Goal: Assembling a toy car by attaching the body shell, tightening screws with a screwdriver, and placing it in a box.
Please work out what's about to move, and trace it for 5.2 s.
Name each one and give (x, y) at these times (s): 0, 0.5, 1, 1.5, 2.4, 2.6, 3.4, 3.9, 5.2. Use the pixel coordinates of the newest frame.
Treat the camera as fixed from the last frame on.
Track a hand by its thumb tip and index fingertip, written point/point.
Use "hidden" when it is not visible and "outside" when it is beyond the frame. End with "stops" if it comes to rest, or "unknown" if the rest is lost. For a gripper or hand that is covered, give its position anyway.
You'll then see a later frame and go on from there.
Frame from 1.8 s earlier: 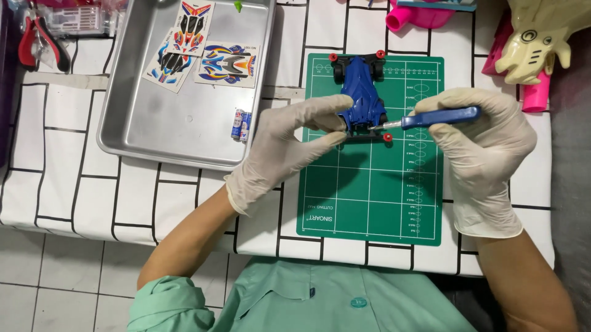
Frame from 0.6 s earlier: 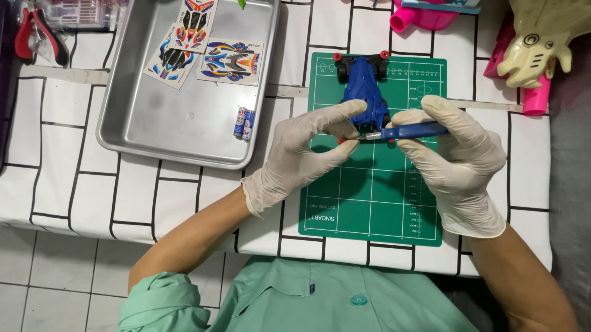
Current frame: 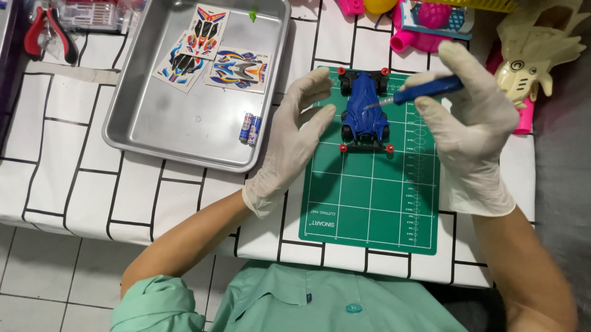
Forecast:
blue-handled screwdriver: (416, 92) (354, 38) (348, 44) stops
left hand: (333, 107)/(327, 72) (307, 65)/(319, 56) (312, 61)/(321, 53) (317, 59)/(329, 54) (323, 64)/(330, 53) (323, 65)/(329, 53) (324, 62)/(335, 52) stops
right hand: (417, 90)/(448, 48) (359, 38)/outside (353, 43)/(341, 9) (353, 46)/(338, 13) (358, 44)/(341, 8) (353, 41)/(341, 9) (350, 42)/(344, 13) (348, 40)/(347, 15) (346, 46)/(344, 23)

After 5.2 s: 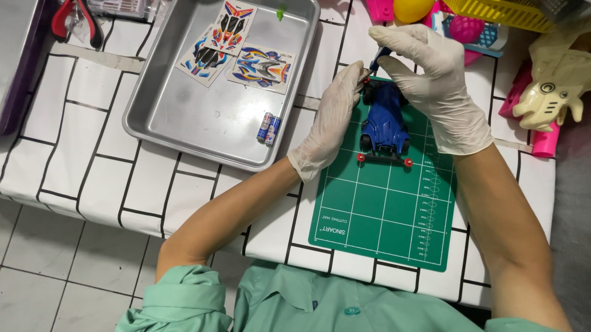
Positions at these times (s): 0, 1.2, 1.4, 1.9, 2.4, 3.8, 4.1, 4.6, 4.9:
blue-handled screwdriver: (380, 57) (472, 62) (495, 91) (522, 106) (492, 127) (453, 146) (455, 145) (464, 143) (505, 91)
left hand: (354, 71)/(364, 60) (306, 59)/(312, 33) (249, 77)/(240, 70) (245, 73)/(250, 71) (422, 142)/(427, 107) (413, 153)/(417, 114) (412, 153)/(417, 115) (415, 154)/(420, 116) (391, 122)/(400, 97)
right hand: (377, 55)/(379, 32) (470, 64)/(495, 32) (501, 85)/(528, 47) (527, 104)/(561, 67) (495, 127)/(528, 109) (447, 153)/(481, 124) (452, 150)/(487, 120) (466, 144)/(501, 115) (505, 89)/(558, 49)

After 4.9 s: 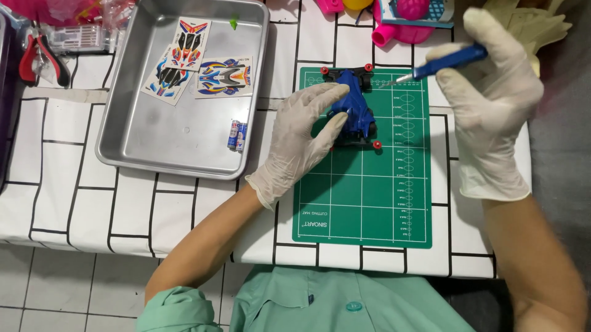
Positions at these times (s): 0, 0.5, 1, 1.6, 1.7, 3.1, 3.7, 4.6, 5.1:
blue-handled screwdriver: (437, 65) (391, 37) (388, 39) (386, 39) (386, 39) (381, 41) stops
left hand: (344, 113)/(344, 87) (357, 135)/(353, 104) stops
right hand: (437, 63)/(473, 17) (392, 37)/outside (386, 38)/(393, 3) (384, 41)/(388, 7) (383, 41)/(386, 6) (385, 42)/(379, 2) (386, 39)/(378, 9) (383, 37)/(377, 12) (379, 40)/(379, 9)

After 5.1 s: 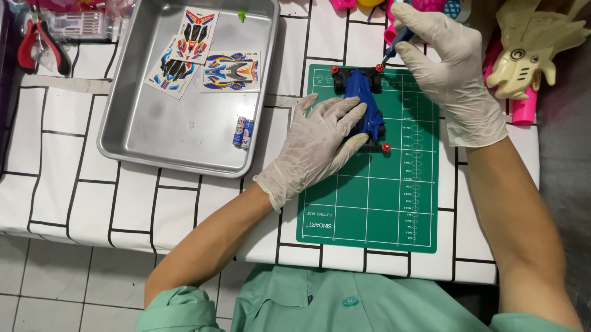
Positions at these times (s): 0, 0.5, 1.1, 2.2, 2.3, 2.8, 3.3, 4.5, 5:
blue toy car: (361, 104) (361, 105) (362, 105) (361, 106) (360, 106) (359, 105) (363, 108) (343, 87) (326, 76)
blue-handled screwdriver: (396, 44) (398, 44) (427, 45) (474, 117) (470, 118) (465, 126) (470, 129) stops
left hand: (366, 137)/(364, 106) (365, 137)/(364, 105) (365, 135)/(363, 104) (362, 116)/(338, 83) (362, 116)/(337, 80) (361, 116)/(338, 78) (365, 117)/(337, 76) (339, 96)/(307, 55) (320, 84)/(288, 45)
right hand: (395, 39)/(398, 7) (394, 44)/(403, 8) (421, 42)/(437, 27) (465, 116)/(489, 128) (473, 129)/(484, 131) (464, 123)/(483, 132) (389, 134)/(384, 113) outside unknown

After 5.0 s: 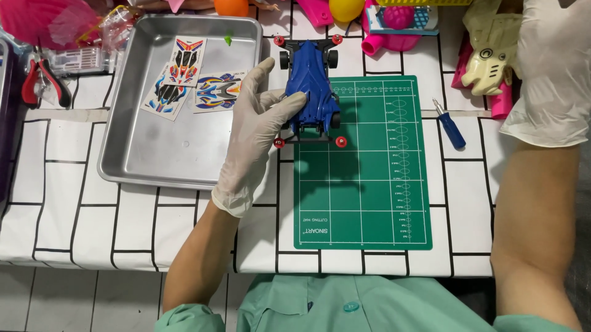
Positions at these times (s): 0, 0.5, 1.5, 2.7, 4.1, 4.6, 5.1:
blue toy car: (308, 88) (294, 74) (312, 77) (350, 89) (362, 103) stops
gray cardboard box base: hidden (467, 17) (352, 123) stops
left hand: (301, 94)/(272, 62) (285, 85)/(259, 48) (303, 89)/(269, 52) (339, 92)/(347, 90) (348, 105)/(342, 98) (172, 92)/(158, 72) (212, 97)/(194, 45)

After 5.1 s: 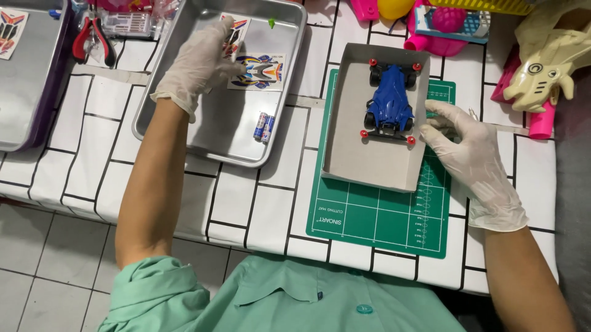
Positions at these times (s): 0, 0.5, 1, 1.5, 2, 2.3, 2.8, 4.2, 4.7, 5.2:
blue and yellow sticker sheet: (257, 72) (257, 72) (257, 72) (264, 70) (257, 69) (268, 46) (374, 131) (371, 159) stops
black and light-blue sticker sheet: (209, 65) (210, 61) (202, 78) stops
left hand: (243, 75)/(234, 21) (217, 81)/(204, 49) (184, 86)/(181, 65) (259, 89)/(262, 51) (261, 84)/(264, 51) (263, 32)/(270, 32) (370, 114)/(385, 105) (330, 87)/(335, 76) (323, 83)/(327, 72) (347, 77)/(330, 16)

